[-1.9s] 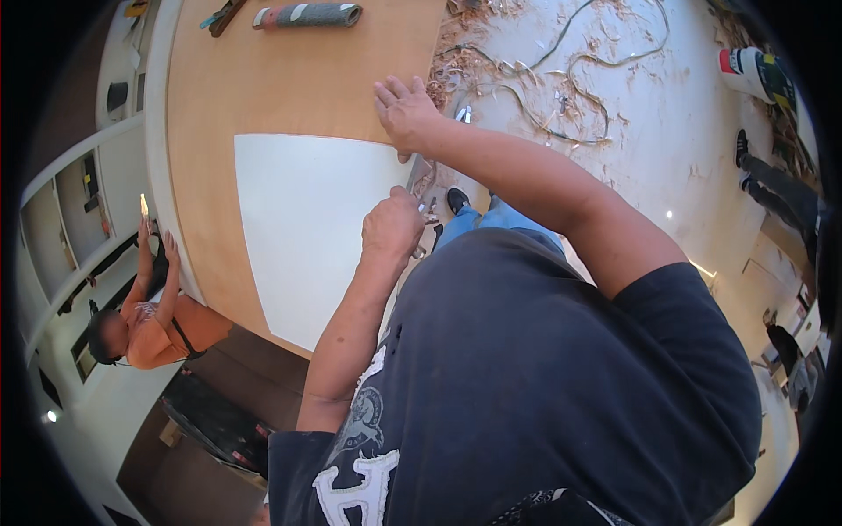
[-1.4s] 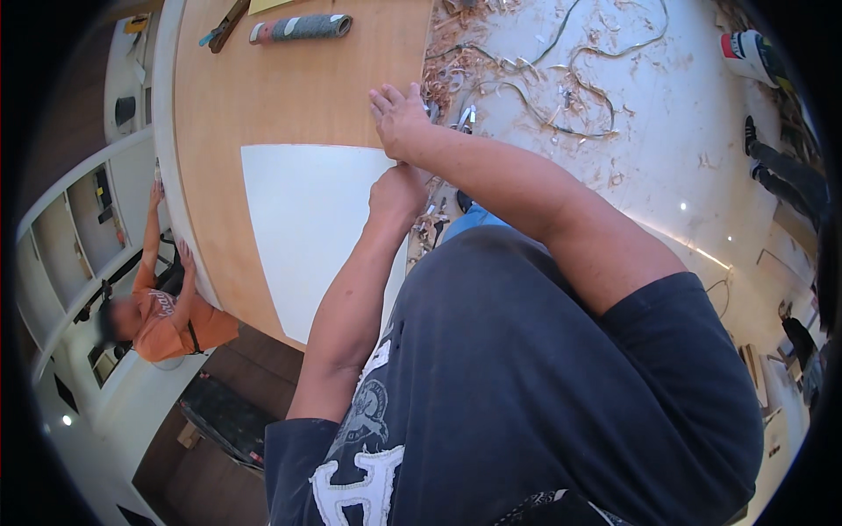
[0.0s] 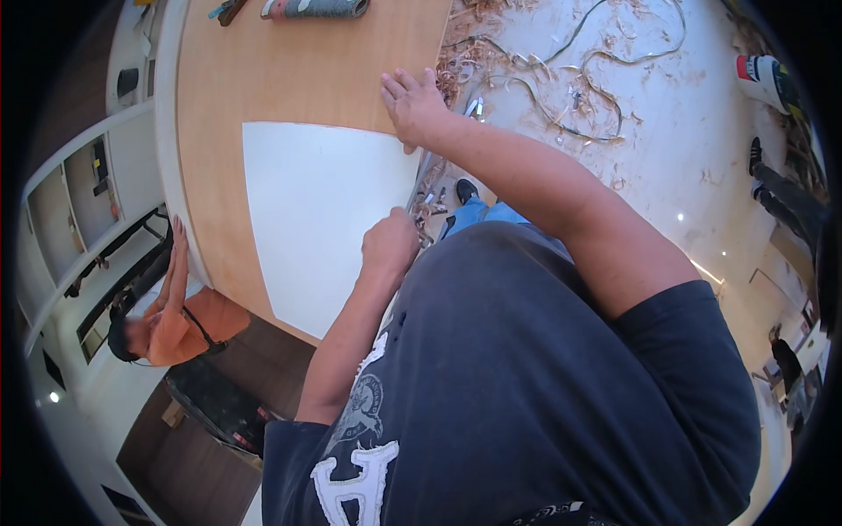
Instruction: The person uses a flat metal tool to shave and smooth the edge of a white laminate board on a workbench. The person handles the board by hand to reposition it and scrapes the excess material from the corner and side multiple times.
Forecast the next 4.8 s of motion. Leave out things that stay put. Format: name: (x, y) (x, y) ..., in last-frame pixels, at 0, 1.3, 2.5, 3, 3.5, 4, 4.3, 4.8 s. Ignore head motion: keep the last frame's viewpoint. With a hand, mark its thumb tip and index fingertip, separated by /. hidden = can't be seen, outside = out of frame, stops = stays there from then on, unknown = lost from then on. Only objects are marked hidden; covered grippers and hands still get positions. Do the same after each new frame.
flat metal file: (417, 191) (421, 222) (405, 243) (405, 260) (401, 274) stops
left hand: (404, 225)/(397, 228) (410, 261)/(402, 264) (400, 269)/(394, 269) (396, 289)/(392, 287) (394, 305)/(389, 304) (389, 312)/(384, 315) stops

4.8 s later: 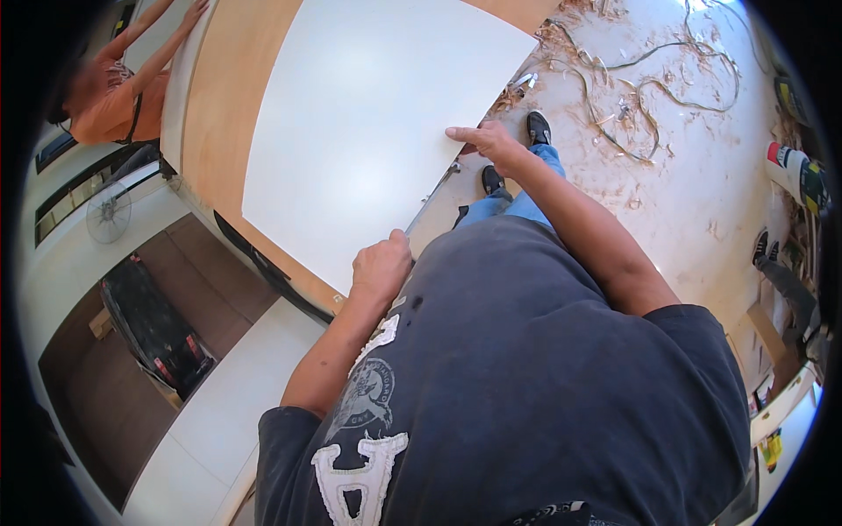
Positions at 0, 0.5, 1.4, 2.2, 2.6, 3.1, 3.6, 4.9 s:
flat metal file: (426, 203) (431, 197) (420, 221) (419, 248) (401, 251) (406, 239) (395, 258) (393, 271)
left hand: (399, 250)/(392, 250) (404, 243)/(398, 243) (397, 262)/(389, 263) (397, 285)/(387, 290) (382, 284)/(370, 286) (383, 276)/(378, 276) (377, 290)/(371, 289) (378, 302)/(371, 301)
right hand: (446, 133)/(449, 138) (446, 140)/(448, 139) (439, 154)/(450, 157) (426, 174)/(436, 182) (417, 191)/(424, 188) (412, 192)/(424, 189) (412, 193)/(422, 187) (391, 234)/(399, 227)

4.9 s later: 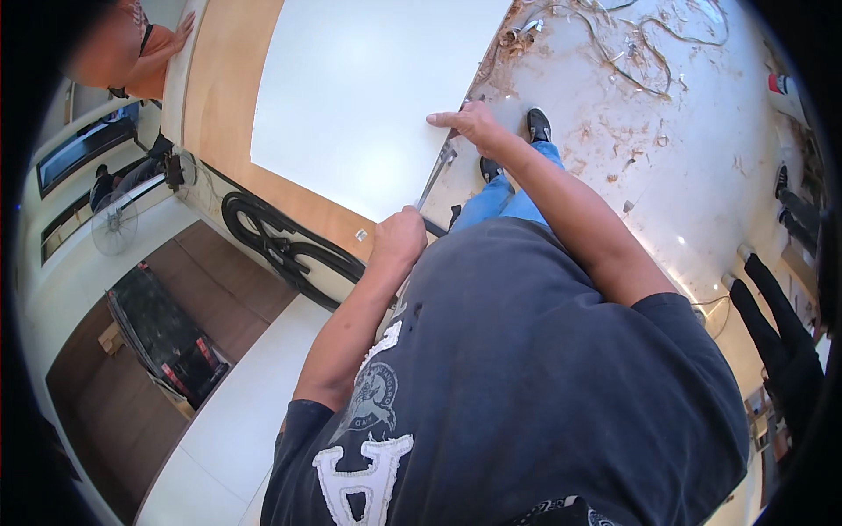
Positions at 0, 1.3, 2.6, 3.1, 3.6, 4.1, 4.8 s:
flat metal file: (433, 176) (365, 182) (421, 132) (478, 47) (423, 36) outside outside
left hand: (415, 218)/(405, 222) (372, 238)/(375, 252) (415, 186)/(410, 197) (464, 101)/(453, 118) (422, 83)/(408, 89) (420, 13)/(403, 15) (407, 17)/(390, 9)
right hand: (431, 118)/(438, 120) (421, 230)/(419, 232) (482, 75)/(454, 95) (536, 2)/(527, 8) outside outside outside

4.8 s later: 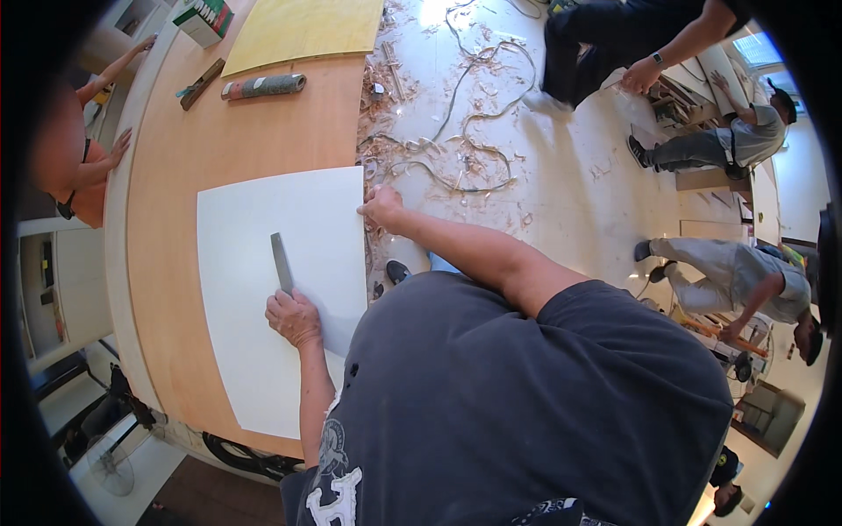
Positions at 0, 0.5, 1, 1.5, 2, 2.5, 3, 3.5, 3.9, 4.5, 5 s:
flat metal file: (283, 266) (281, 266) (280, 270) (281, 268) (283, 266) (284, 264) (285, 263) (285, 265) (284, 268) (264, 317) (264, 316)
right hand: (360, 211)/(367, 206) (363, 217)/(366, 218) (370, 240)/(369, 239) (356, 229)/(362, 231) (363, 237)/(365, 236) (363, 221)/(371, 213) (366, 227)/(372, 216) (365, 238)/(368, 230) (365, 236)/(368, 238) (361, 245)/(366, 237) (369, 253)/(371, 250)

